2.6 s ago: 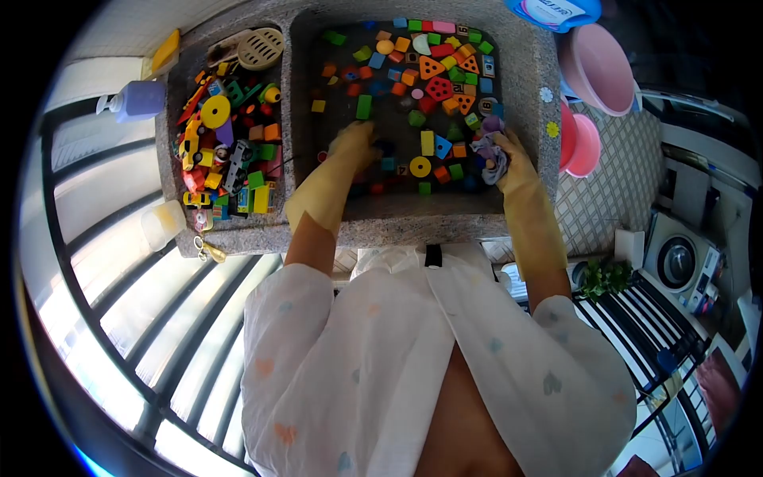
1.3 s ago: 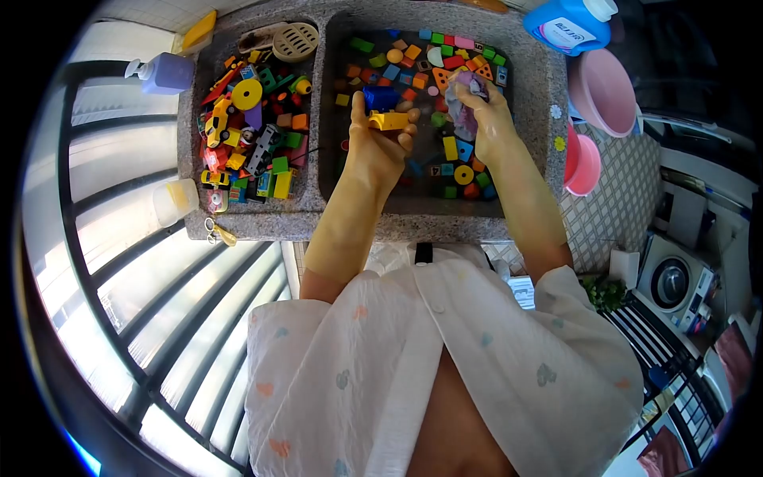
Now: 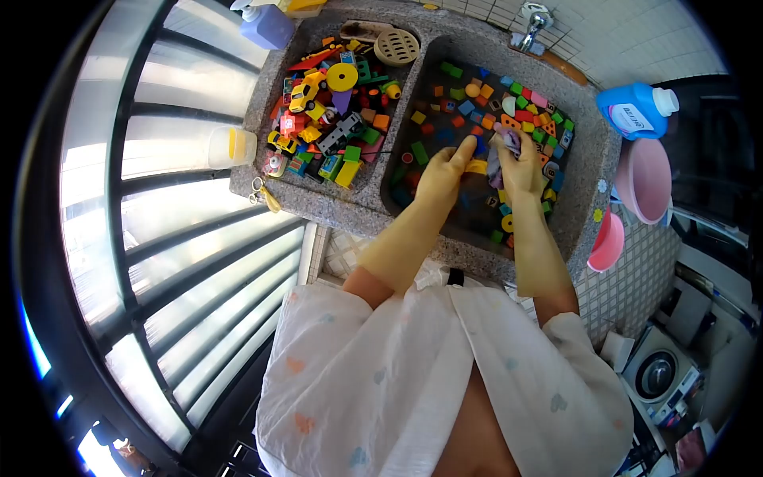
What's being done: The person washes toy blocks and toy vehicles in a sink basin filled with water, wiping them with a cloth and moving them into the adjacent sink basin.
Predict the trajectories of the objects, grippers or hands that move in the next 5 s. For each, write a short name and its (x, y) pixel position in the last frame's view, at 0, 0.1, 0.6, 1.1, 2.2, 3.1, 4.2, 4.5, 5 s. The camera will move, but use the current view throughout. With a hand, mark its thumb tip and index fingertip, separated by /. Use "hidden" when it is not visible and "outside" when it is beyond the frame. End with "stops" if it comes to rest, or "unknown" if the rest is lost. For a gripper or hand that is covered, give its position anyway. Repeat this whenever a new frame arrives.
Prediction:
purple cloth: (502, 153) (502, 164) (415, 93) (473, 144) (541, 160) (533, 143) (522, 133) (521, 141) (527, 120)
blue and yellow toy truck: (477, 156) (447, 141) (341, 48) (363, 31) stops
small blue and orange blocks: hidden hidden hidden hidden (509, 153) (485, 142) (507, 157) stops
left hand: (475, 144)/(470, 148) (464, 148)/(452, 143) (348, 57)/(325, 44) (434, 91)/(423, 74) (526, 153)/(519, 143) (484, 133)/(490, 136) (513, 146)/(510, 142) (505, 148)/(501, 140) (509, 143)/(506, 140)
right hand: (496, 142)/(505, 130) (503, 140)/(508, 136) (413, 64)/(415, 63) (492, 129)/(484, 128) (552, 156)/(553, 142) (535, 143)/(542, 129) (524, 130)/(532, 120) (524, 157)/(521, 131) (520, 126)/(533, 119)

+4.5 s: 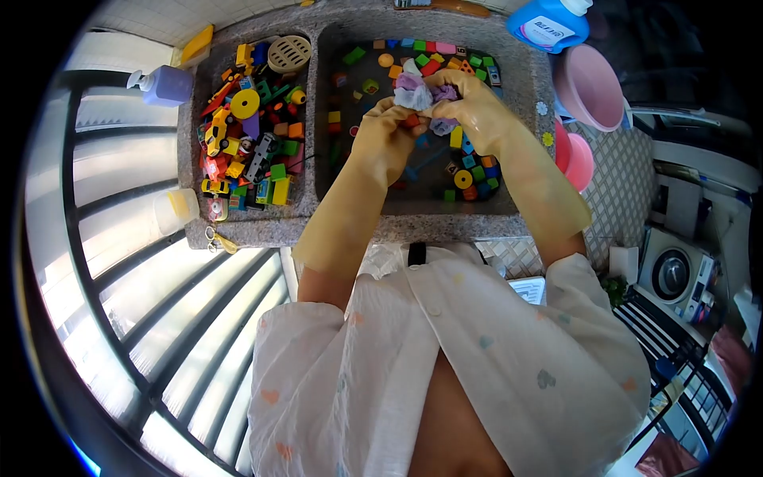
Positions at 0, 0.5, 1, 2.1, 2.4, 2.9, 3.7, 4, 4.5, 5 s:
purple cloth: (423, 94) (425, 72) (436, 82) (404, 125) (469, 145) (488, 163) (426, 124) (436, 152) (385, 132) (440, 165)
small blue and orange blocks: (411, 120) (414, 118) (394, 105) (322, 123) hidden hidden hidden hidden hidden hidden
green block and blue picture block: hidden hidden hidden hidden hidden hidden (417, 141) (411, 128) (402, 138) (263, 86)
left hand: (413, 108)/(409, 102) (413, 101)/(410, 100) (375, 99)/(393, 91) (308, 100)/(309, 105) (213, 94)/(204, 99) (384, 119)/(380, 101) (423, 124)/(425, 118) (425, 121)/(412, 104) (390, 103)/(411, 105) (281, 69)/(273, 75)
right hand: (431, 109)/(421, 84) (419, 80)/(434, 68) (439, 72)/(434, 69) (407, 119)/(403, 100) (468, 131)/(474, 117) (493, 149)/(502, 136) (420, 99)/(428, 103) (431, 111)/(431, 108) (393, 133)/(401, 124) (436, 141)/(445, 149)

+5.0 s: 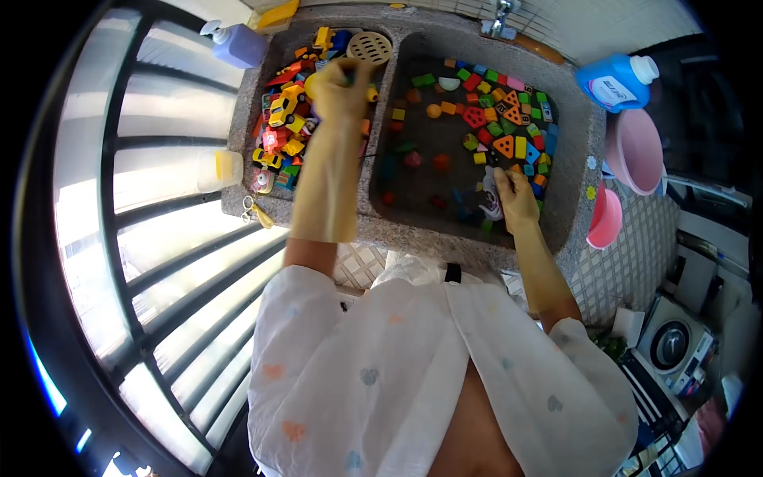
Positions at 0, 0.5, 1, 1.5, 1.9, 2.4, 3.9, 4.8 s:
purple cloth: (491, 194) (532, 214) (547, 208) (508, 120) (494, 135) (475, 134) (501, 146) (518, 178)
green block and blue picture block: (346, 74) (315, 86) stops
green blocks and orange triangle block: hidden hidden hidden hidden (491, 183) hidden (455, 145) (286, 62)
left hand: (369, 63)/(359, 66) (420, 57)/(411, 36) (507, 170)/(511, 151) (518, 148)/(503, 141) (487, 143)/(497, 155) (457, 141)/(465, 134) (422, 127)/(455, 124) (302, 57)/(289, 57)
right hand: (494, 172)/(499, 180) (551, 197)/(539, 197) (559, 201)/(553, 192) (509, 132)/(514, 122) (508, 118)/(500, 132) (476, 147)/(487, 130) (516, 119)/(484, 106) (531, 158)/(522, 152)

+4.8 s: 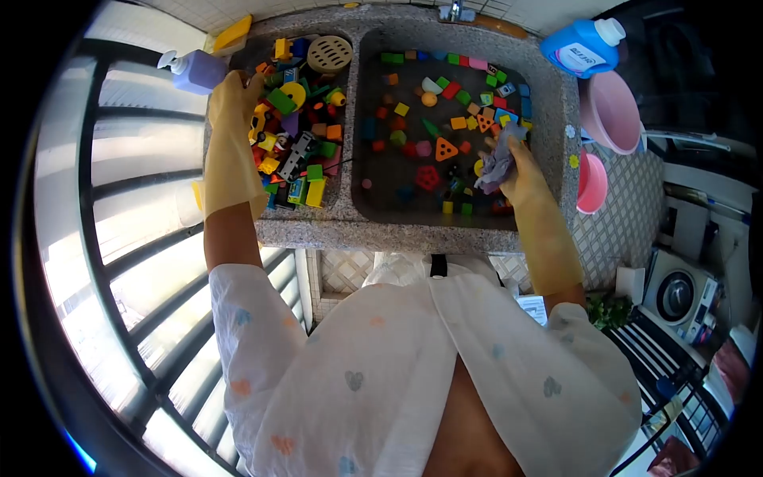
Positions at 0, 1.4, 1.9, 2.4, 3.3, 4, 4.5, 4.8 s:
purple cloth: (500, 159) (461, 114) (471, 130) (474, 129) (457, 121) (512, 177) (511, 182) (491, 147)
lime green and red blocks: hidden (439, 155) (428, 135) (445, 135) (448, 143) (240, 71) (254, 57) (254, 57)
blue block and red toy piece: hidden hidden hidden hidden (394, 153) (394, 153) (413, 175) (442, 152)
left hand: (262, 73)/(249, 75) (443, 122)/(452, 127) (426, 107)/(429, 108) (458, 139)/(453, 115) (437, 118)/(440, 126) (269, 65)/(251, 62) (402, 182)/(420, 164) (448, 139)/(449, 141)
right hand: (509, 136)/(499, 132) (461, 91)/(459, 93) (485, 106)/(464, 106) (477, 104)/(481, 111) (454, 121)/(462, 111) (520, 157)/(512, 159) (520, 168)/(516, 167) (493, 151)/(496, 131)

